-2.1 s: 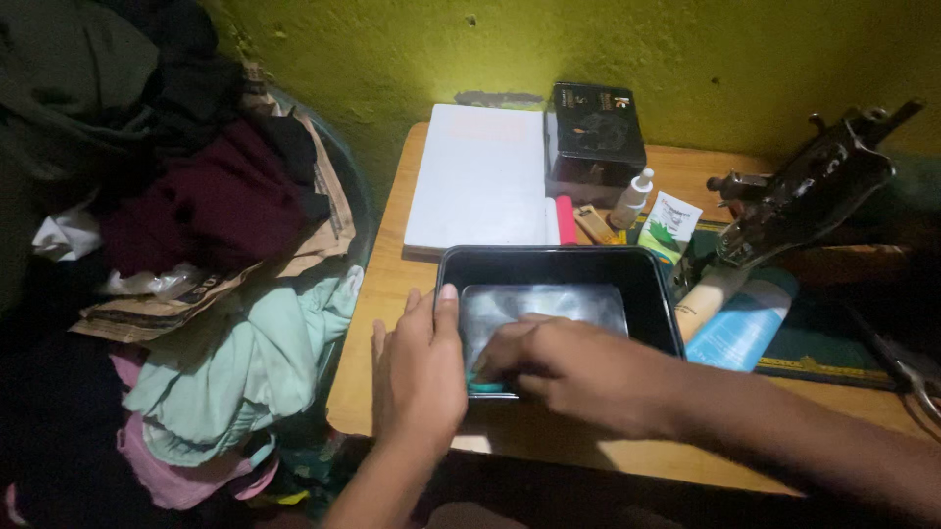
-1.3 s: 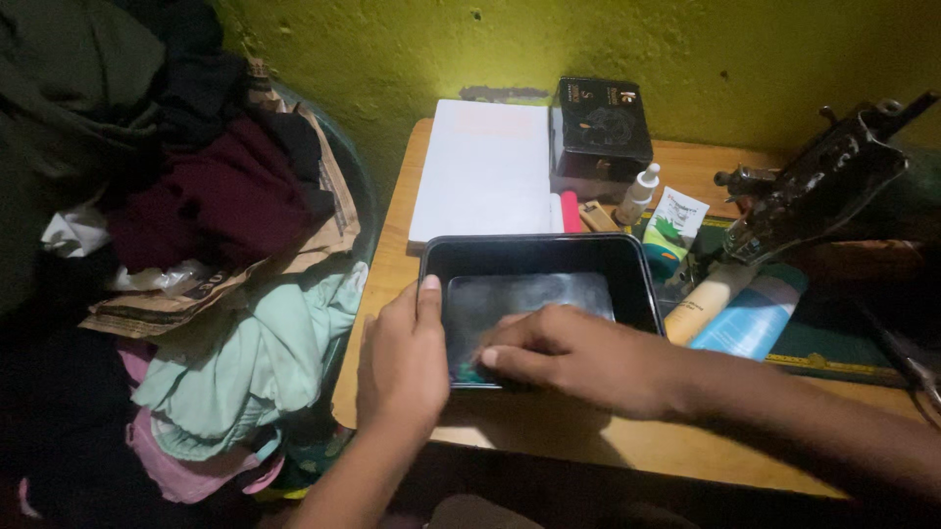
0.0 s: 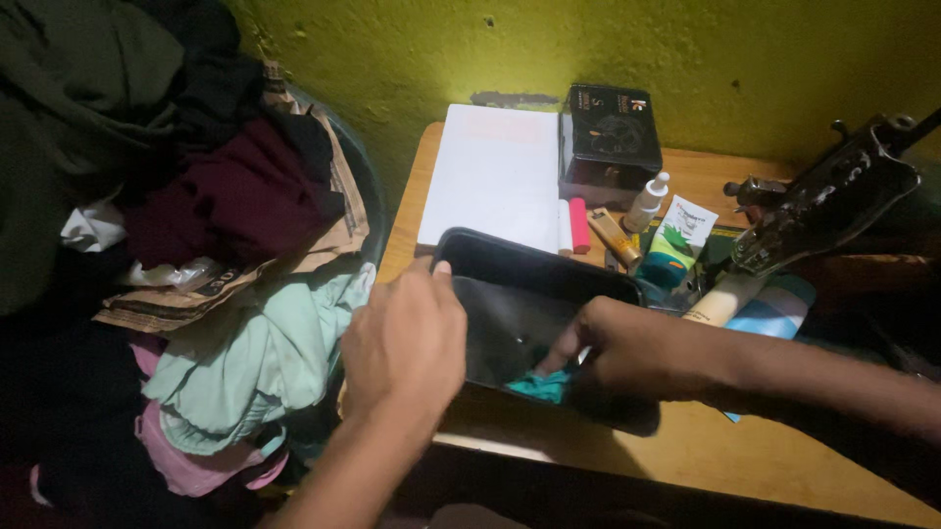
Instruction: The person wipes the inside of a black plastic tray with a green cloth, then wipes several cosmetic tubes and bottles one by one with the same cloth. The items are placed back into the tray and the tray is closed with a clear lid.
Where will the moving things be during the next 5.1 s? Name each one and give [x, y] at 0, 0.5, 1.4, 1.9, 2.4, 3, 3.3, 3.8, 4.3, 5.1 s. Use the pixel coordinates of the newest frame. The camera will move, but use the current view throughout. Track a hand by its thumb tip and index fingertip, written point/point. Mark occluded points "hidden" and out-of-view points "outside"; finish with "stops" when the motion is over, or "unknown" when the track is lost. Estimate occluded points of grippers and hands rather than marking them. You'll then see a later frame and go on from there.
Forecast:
black plastic tray: [541, 326] [580, 349] [564, 319] [615, 388] [554, 361] [566, 367] [554, 350] [586, 327] [568, 326] [558, 332]
green cloth: [541, 386] [507, 291] [551, 300] [516, 325] [578, 342] [528, 341] [529, 332] [500, 328] [500, 340] [512, 328]
left hand: [444, 265]/[438, 293] [498, 290]/[476, 269] [451, 249]/[467, 271] [495, 276]/[507, 322] [455, 277]/[467, 325] [464, 283]/[475, 330] [451, 268]/[461, 304] [478, 285]/[499, 306] [471, 267]/[499, 271] [463, 298]/[473, 292]
right hand: [561, 394]/[538, 384] [505, 294]/[498, 298] [602, 307]/[557, 303] [575, 316]/[531, 298] [622, 325]/[606, 325] [588, 345]/[552, 335] [594, 331]/[581, 336] [559, 341]/[510, 332] [541, 382]/[496, 345] [524, 378]/[510, 335]

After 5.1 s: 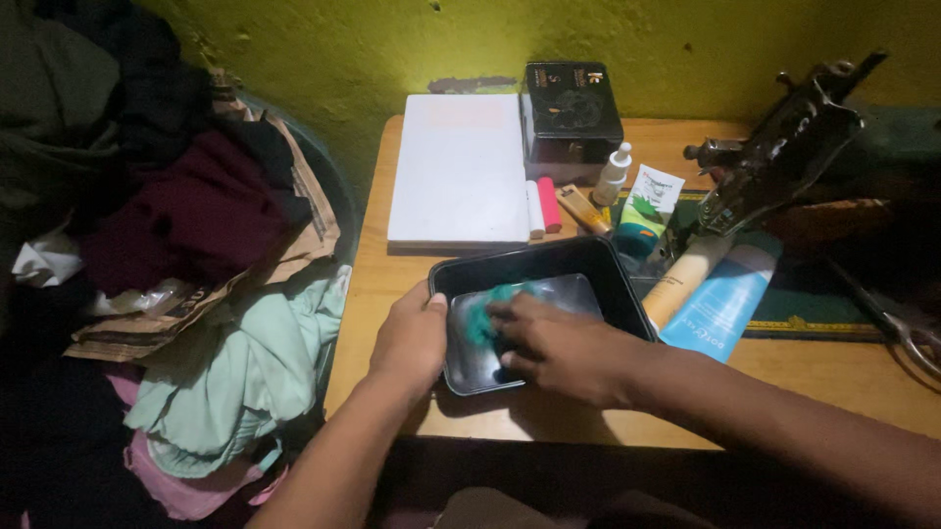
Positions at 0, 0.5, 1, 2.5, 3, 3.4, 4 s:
black plastic tray: [538, 313] [533, 321] [526, 317] [547, 308] [542, 326] [505, 311] [515, 326]
green cloth: [493, 314] [495, 315] [545, 341] [496, 329] [469, 388] [536, 353] [482, 326]
left hand: [440, 291]/[450, 284] [431, 298]/[440, 289] [423, 290]/[428, 290] [427, 281]/[420, 302] [424, 289]/[419, 312] [396, 295]/[395, 304] [403, 304]/[401, 318]
right hand: [509, 363]/[492, 322] [539, 371]/[490, 312] [582, 335]/[573, 318] [505, 329]/[505, 277] [501, 394]/[465, 362] [575, 359]/[561, 332] [473, 360]/[469, 313]

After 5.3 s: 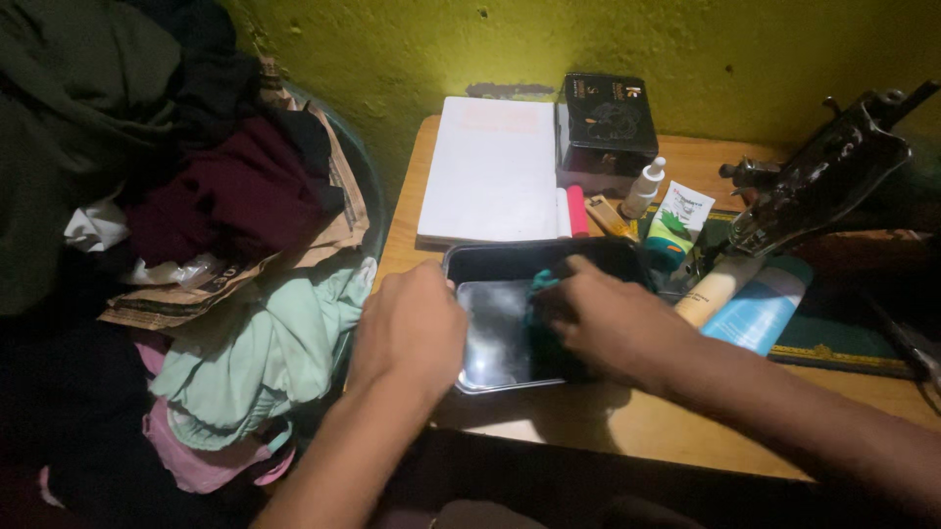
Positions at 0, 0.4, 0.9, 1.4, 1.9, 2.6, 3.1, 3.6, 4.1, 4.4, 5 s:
black plastic tray: [550, 313] [537, 320] [553, 308] [529, 306] [523, 299] stops
green cloth: [544, 312] [555, 362] [490, 361] [637, 278] [637, 372] [759, 429] [933, 421] outside outside outside outside
left hand: [443, 291]/[437, 296] [433, 294]/[431, 295] [441, 285]/[433, 300] [458, 269]/[416, 266] [619, 331]/[621, 316] [741, 313]/[706, 363] [897, 413]/[860, 405] outside outside outside outside
right hand: [558, 332]/[551, 306] [577, 368]/[588, 348] [500, 322]/[486, 343] [655, 245]/[613, 250] [661, 326]/[626, 332] [807, 425]/[746, 447] outside/[925, 426] outside outside outside outside

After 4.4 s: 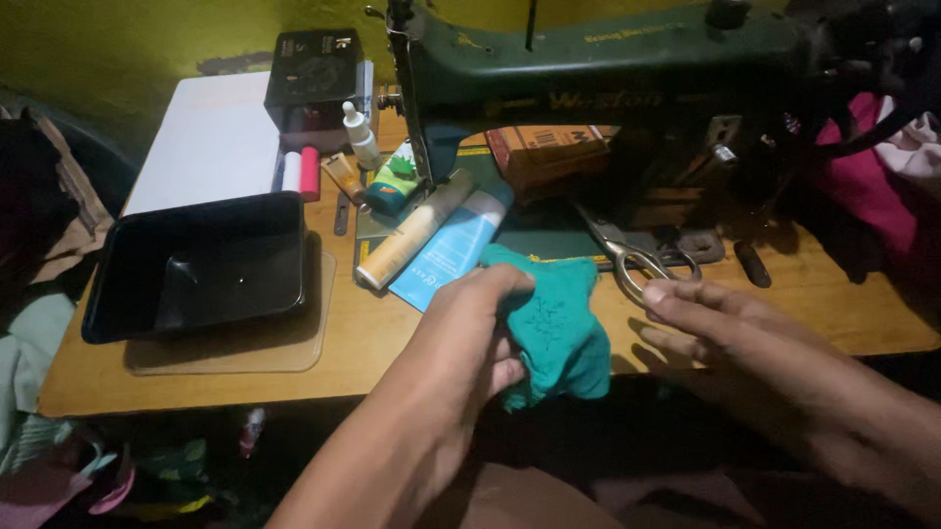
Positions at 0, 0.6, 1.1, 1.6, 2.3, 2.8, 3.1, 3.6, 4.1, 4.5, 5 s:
green cloth: [553, 326] [596, 354] [608, 359] [579, 369] [572, 358] [571, 332] [566, 316] [594, 308] [525, 329] [470, 340] [418, 288]
light blue cosmetic tube: [453, 247] [453, 247] [453, 247] [453, 247] [453, 247] [486, 245] [489, 275] [447, 310] [436, 309] [397, 309] [257, 271]
cream and orange cylindrical bottle: [415, 231] [415, 231] [415, 231] [415, 231] [415, 231] [420, 224] [421, 244] [485, 267] [485, 267] [408, 274] [187, 214]
left hand: [527, 269]/[539, 287] [568, 293]/[578, 311] [608, 331]/[531, 235] [582, 349]/[574, 345] [469, 287]/[437, 226] [485, 296]/[435, 224] [495, 272]/[490, 280] [446, 325]/[456, 291] [436, 326]/[409, 276] [386, 322]/[381, 270] [213, 239]/[292, 223]
right hand: [653, 297]/[663, 316] [635, 305]/[596, 346] [643, 312]/[609, 355] [636, 340]/[627, 278] [581, 326]/[571, 365] [571, 289]/[562, 319] [569, 277]/[558, 302] [604, 267]/[590, 294] [530, 320]/[517, 292] [481, 327]/[476, 324] [411, 271]/[413, 268]

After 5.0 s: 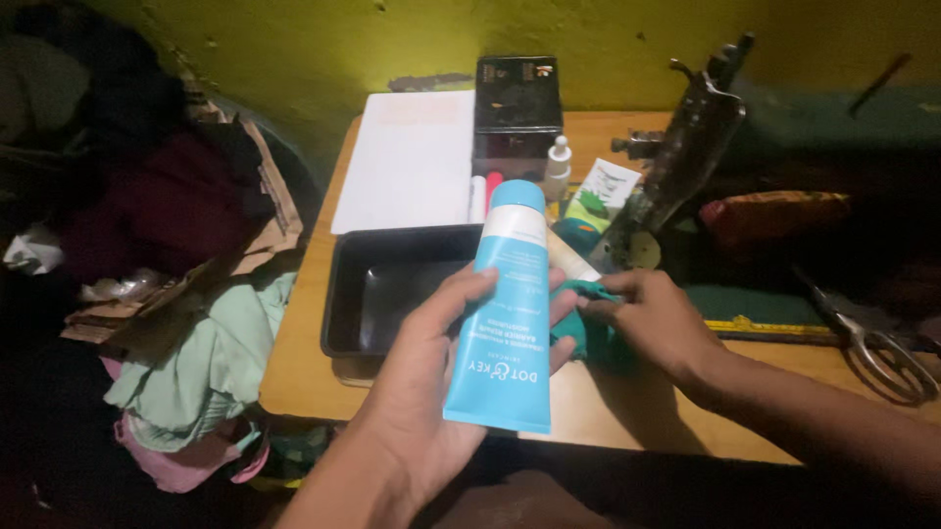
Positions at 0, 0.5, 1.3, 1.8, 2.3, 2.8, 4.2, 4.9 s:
green cloth: [591, 323] [590, 253] [480, 200] [489, 303] [503, 298] [517, 291] [495, 376] [523, 285]
light blue cosmetic tube: [506, 309] [477, 312] [500, 291] [476, 262] [485, 268] [547, 340] [497, 313] [523, 367]
left hand: [486, 276]/[530, 257] [460, 258]/[524, 264] [474, 241]/[530, 235] [414, 210]/[504, 223] [391, 221]/[515, 216] [436, 256]/[573, 273] [357, 240]/[532, 249] [463, 257]/[549, 313]
right hand: [590, 305]/[584, 300] [609, 238]/[592, 233] [487, 247]/[495, 186] [507, 389]/[495, 282] [540, 357]/[493, 297] [557, 295]/[530, 292] [526, 421]/[477, 392] [572, 298]/[503, 265]

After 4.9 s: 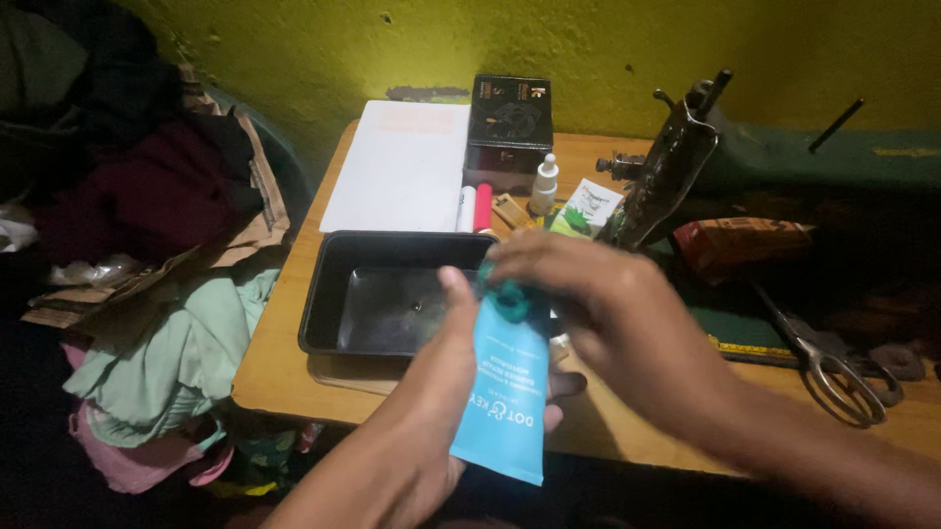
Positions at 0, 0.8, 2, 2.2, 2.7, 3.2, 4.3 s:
green cloth: [510, 294] [509, 288] [560, 312] [594, 281] [642, 275] [763, 318] [920, 319]
light blue cosmetic tube: [507, 367] [495, 313] [501, 311] [557, 330] [614, 321] [736, 395] [920, 427]
left hand: [454, 264]/[533, 323] [445, 244]/[514, 266] [467, 262]/[530, 287] [527, 278]/[564, 292] [592, 201]/[627, 245] [664, 247]/[769, 283] [812, 284]/outside
right hand: [556, 309]/[492, 273] [557, 320]/[493, 278] [575, 314]/[555, 306] [605, 273]/[563, 283] [663, 299]/[650, 260] [797, 359]/[751, 299] outside/[912, 296]

